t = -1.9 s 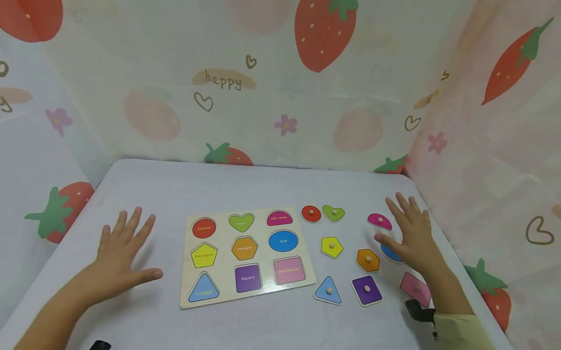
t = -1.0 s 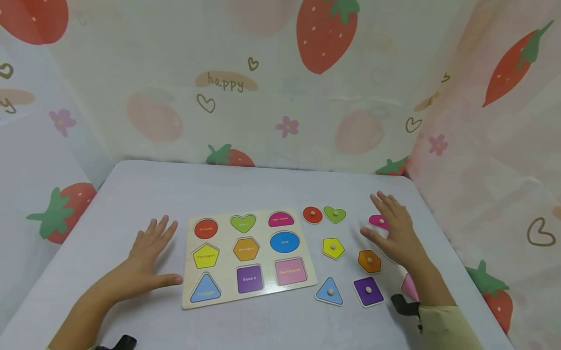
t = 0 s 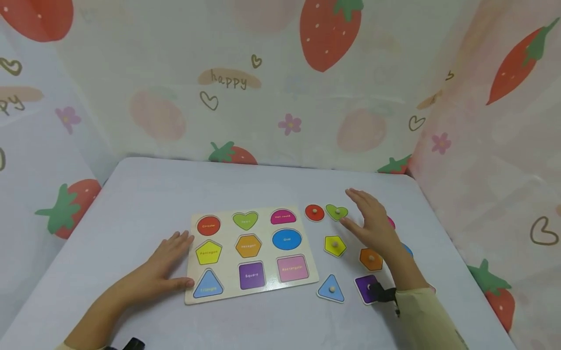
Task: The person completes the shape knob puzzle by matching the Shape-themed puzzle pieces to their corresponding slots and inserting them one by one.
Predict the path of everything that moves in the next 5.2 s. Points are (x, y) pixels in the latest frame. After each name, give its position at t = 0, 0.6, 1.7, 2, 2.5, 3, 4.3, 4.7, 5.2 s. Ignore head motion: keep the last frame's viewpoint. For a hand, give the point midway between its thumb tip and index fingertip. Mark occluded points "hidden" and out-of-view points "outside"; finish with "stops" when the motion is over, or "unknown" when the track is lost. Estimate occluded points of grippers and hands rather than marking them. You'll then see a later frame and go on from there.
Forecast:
red circle puzzle piece: (315, 213) (315, 213) (315, 213) (315, 212) (315, 213) (315, 213) (302, 203) (285, 202) (260, 204)
right hand: (335, 204) (318, 199) (307, 205) (308, 207) (308, 209) (307, 208) (296, 199) (281, 198) (257, 201)

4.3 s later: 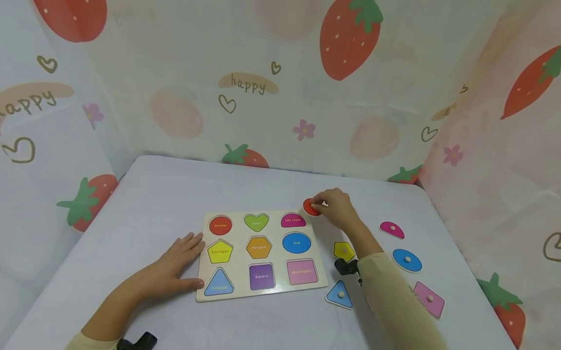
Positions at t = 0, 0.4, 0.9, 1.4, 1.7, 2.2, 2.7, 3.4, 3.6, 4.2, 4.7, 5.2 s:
red circle puzzle piece: (313, 207) (297, 206) (272, 206) (252, 210) (242, 212) (230, 217) (221, 223) stops
right hand: (307, 203) (292, 202) (268, 203) (249, 206) (240, 208) (229, 211) (221, 216) (218, 218) (219, 218) (219, 223) (228, 219) (251, 221)

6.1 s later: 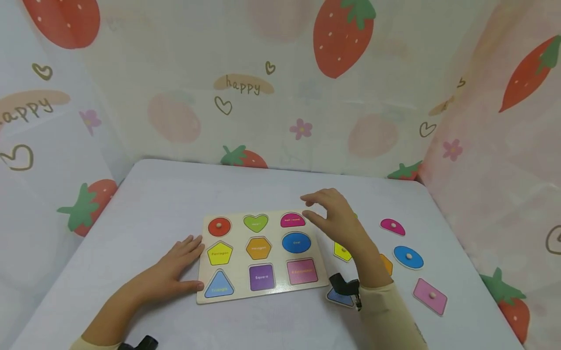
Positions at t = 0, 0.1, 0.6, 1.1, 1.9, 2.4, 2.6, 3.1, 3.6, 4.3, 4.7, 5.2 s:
green heart puzzle piece: (345, 217) (345, 217) (345, 217) (345, 217) (346, 217) (346, 217) (344, 216) (347, 207) (339, 204) (304, 204) (287, 202) (270, 203)
right hand: (298, 205) (306, 200) (333, 193) (339, 202) (339, 211) (339, 212) (339, 210) (341, 203) (333, 201) (301, 201) (286, 199) (269, 200)

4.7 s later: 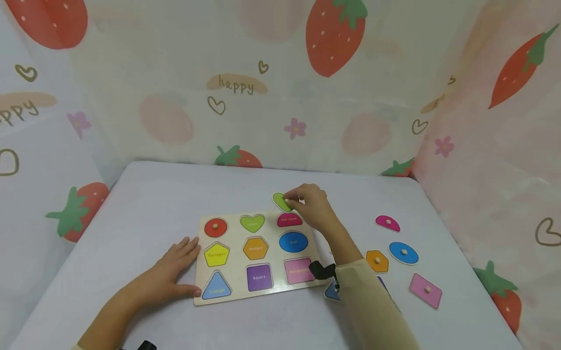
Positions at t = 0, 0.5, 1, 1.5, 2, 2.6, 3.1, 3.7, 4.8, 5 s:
green heart puzzle piece: (283, 201) (266, 203) (254, 212) (251, 221) stops
right hand: (282, 198) (265, 200) (254, 207) (251, 214) (250, 215) (250, 216) (250, 217) (253, 217) (301, 216) (313, 211)

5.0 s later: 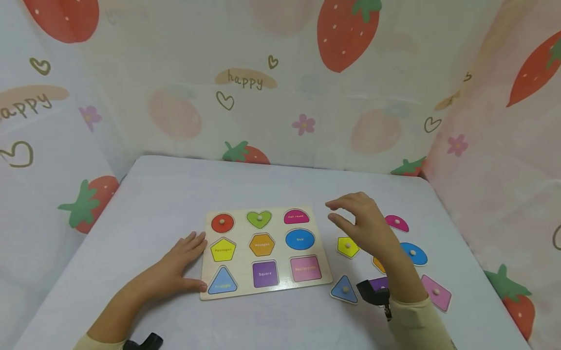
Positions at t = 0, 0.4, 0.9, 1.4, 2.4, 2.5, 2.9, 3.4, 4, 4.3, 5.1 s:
magenta semicircle puzzle piece: (397, 223) (397, 223) (397, 223) (397, 223) (395, 222) (396, 222) (395, 212) (384, 201) (357, 200) (341, 199) (308, 199)
right hand: (321, 210) (349, 198) (382, 190) (388, 205) (385, 217) (385, 216) (385, 207) (376, 198) (350, 199) (336, 198) (304, 197)

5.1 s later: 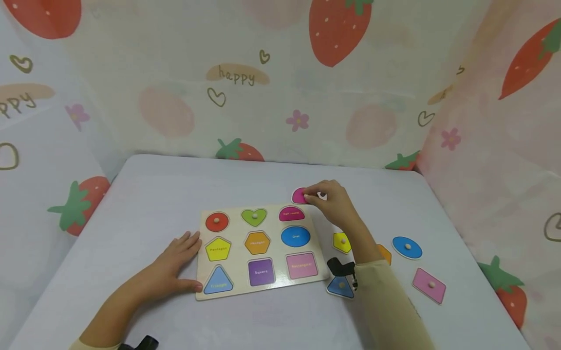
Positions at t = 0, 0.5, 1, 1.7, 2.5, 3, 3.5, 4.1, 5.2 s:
magenta semicircle puzzle piece: (302, 196) (293, 205) (291, 213) stops
right hand: (299, 194) (289, 201) (287, 208) (287, 209) (292, 211) (313, 218) (327, 224) (334, 236) (336, 227)

